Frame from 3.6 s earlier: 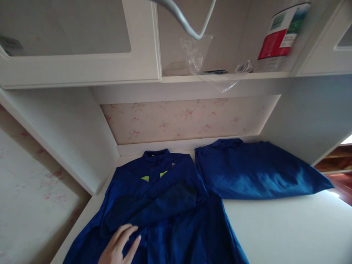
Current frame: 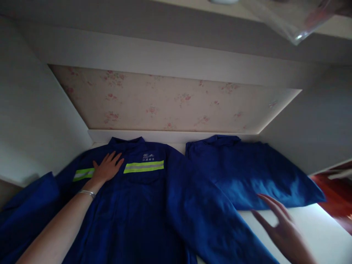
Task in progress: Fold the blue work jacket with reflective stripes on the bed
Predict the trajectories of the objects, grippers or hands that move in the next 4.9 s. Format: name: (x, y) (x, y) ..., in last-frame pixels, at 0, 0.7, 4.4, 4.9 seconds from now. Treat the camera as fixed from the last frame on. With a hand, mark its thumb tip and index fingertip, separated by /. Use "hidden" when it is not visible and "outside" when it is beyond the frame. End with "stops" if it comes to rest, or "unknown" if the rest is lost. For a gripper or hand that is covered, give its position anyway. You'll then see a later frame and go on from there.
left hand: (123, 159)/(121, 154) (190, 201)/(187, 181) outside/(108, 242) unknown

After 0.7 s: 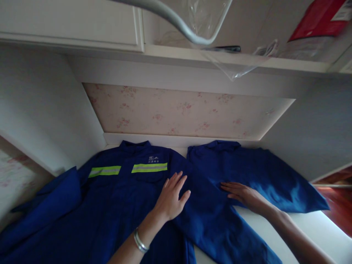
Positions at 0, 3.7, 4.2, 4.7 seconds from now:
blue work jacket with reflective stripes: hidden (120, 228) (116, 223) (131, 211)
left hand: (188, 194)/(186, 179) (99, 247)/(117, 224) unknown
right hand: (228, 195)/(221, 188) (135, 217)/(123, 201) (179, 191)/(176, 190) (210, 221)/(208, 213)

